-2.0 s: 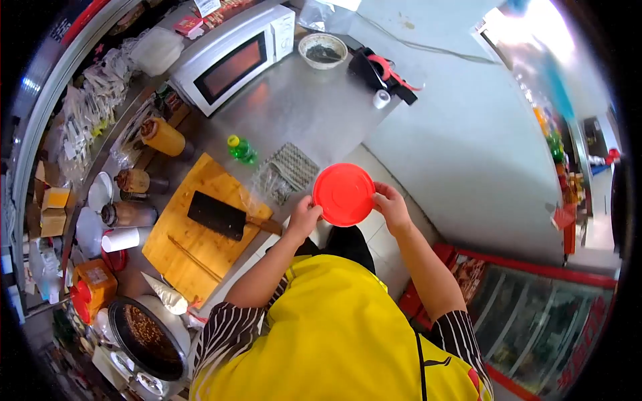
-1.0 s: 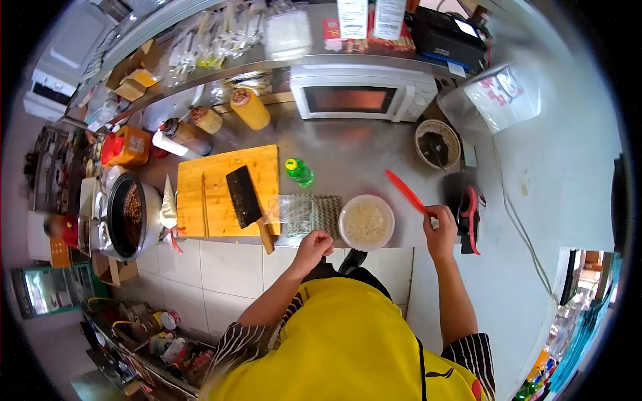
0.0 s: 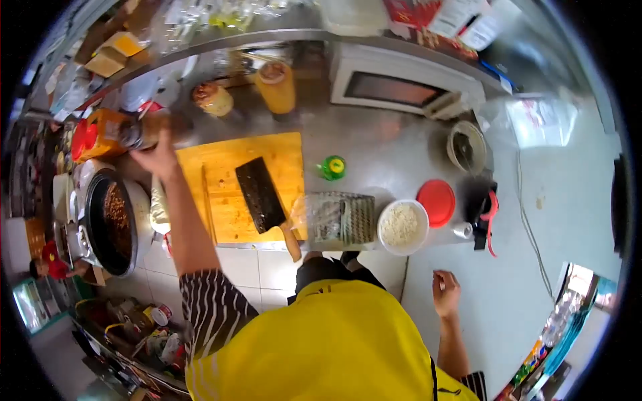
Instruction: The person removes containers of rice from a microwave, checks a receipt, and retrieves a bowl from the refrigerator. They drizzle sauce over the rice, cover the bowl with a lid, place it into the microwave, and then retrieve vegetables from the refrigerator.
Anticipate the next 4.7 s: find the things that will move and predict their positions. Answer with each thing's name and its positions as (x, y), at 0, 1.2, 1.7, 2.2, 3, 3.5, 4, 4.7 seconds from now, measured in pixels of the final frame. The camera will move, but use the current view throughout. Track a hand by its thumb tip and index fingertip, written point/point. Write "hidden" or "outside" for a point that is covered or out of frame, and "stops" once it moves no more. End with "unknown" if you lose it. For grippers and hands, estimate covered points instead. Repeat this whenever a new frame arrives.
squeeze bottle of dark sauce: (152, 130) (419, 279) (417, 278) (422, 280) (417, 277) (425, 270) (431, 270) (431, 281)
left hand: (167, 125)/(140, 129) (417, 272)/(422, 274) (415, 264)/(408, 273) (420, 266)/(428, 272) (412, 269)/(419, 269) (419, 264)/(423, 266) (425, 263)/(430, 267) (428, 271)/(433, 276)
right hand: (438, 277)/(437, 273) (426, 274)/(416, 280) (422, 267)/(408, 276) (429, 263)/(412, 274) (423, 267)/(412, 275) (432, 262)/(420, 268) (438, 263)/(427, 269) (439, 271)/(428, 278)

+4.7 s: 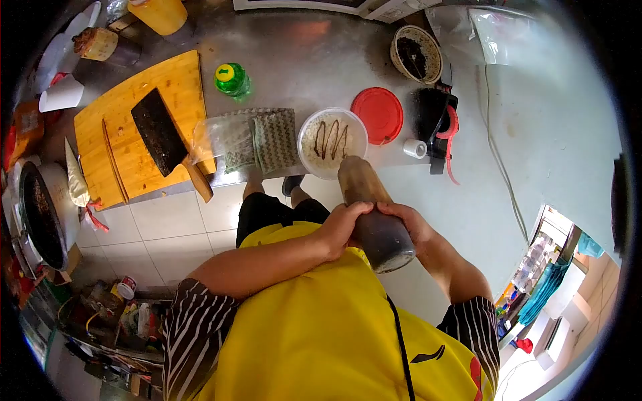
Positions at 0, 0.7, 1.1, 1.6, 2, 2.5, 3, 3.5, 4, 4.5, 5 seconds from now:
red round plastic lid: (377, 115) (377, 115) (377, 115) (377, 115) (377, 115) (377, 115) (377, 115) (381, 114) (408, 112) (346, 133) (334, 145)
squeeze bottle of dark sauce: (374, 213) (367, 222) (377, 225) (389, 217) (388, 210) (389, 199) (373, 193) (276, 195) (44, 132) (69, 71) (76, 75)
left hand: (368, 201)/(376, 207) (359, 213)/(368, 214) (372, 215)/(369, 213) (391, 211)/(383, 207) (394, 202)/(384, 199) (380, 175)/(378, 182) (389, 191)/(375, 174) (300, 220)/(275, 187) (48, 126)/(35, 134) (82, 64)/(64, 80) (226, 158)/(228, 151)
right hand: (383, 201)/(369, 209) (374, 212)/(360, 221) (386, 217)/(368, 225) (406, 217)/(381, 210) (406, 215)/(387, 200) (408, 180)/(377, 196) (402, 200)/(380, 181) (377, 145)/(382, 139) (428, 136)/(434, 130) (377, 164)/(370, 162) (363, 167)/(359, 168)

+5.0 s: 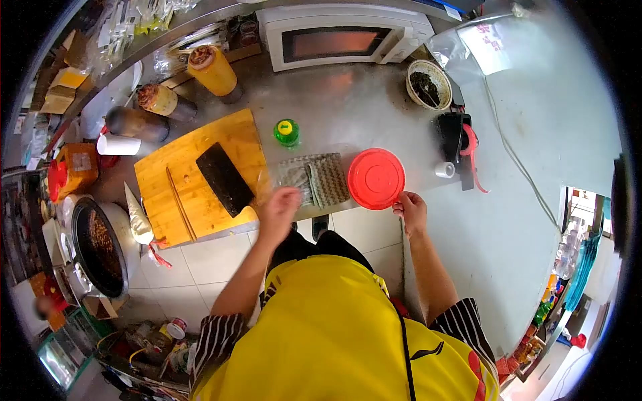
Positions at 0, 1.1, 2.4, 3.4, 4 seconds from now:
red round plastic lid: (376, 178) (312, 229) hidden hidden hidden
white plastic bowl of rice: (373, 183) (309, 234) hidden hidden hidden
left hand: (293, 196)/(293, 191) (273, 254)/(268, 243) unknown
right hand: (403, 192)/(400, 194) (359, 234)/(345, 221) unknown

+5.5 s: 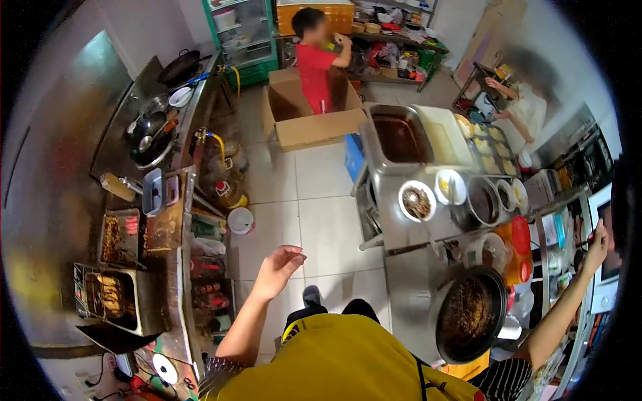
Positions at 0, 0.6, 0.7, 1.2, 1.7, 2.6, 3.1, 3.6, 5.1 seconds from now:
green-framed glass refrigerator door: (243, 32) (243, 32) (243, 32) (243, 32) (243, 32) (235, 16) (230, 18) (264, 9) (271, 32)
left hand: (300, 258)/(301, 252) (228, 141)/(230, 140) (221, 129)/(222, 129) (223, 70)/(225, 72) (225, 37)/(225, 39) (212, 12)/(209, 14) (211, 15)/(207, 17) (216, 25)/(217, 27) (230, 40)/(228, 40)
right hand: (600, 225)/(597, 223) (342, 24)/(346, 26) (307, 32)/(312, 32) (293, 86)/(300, 84) (285, 86)/(291, 88) (262, 56)/(266, 59) (260, 43)/(265, 45) (230, 20)/(232, 18) unknown

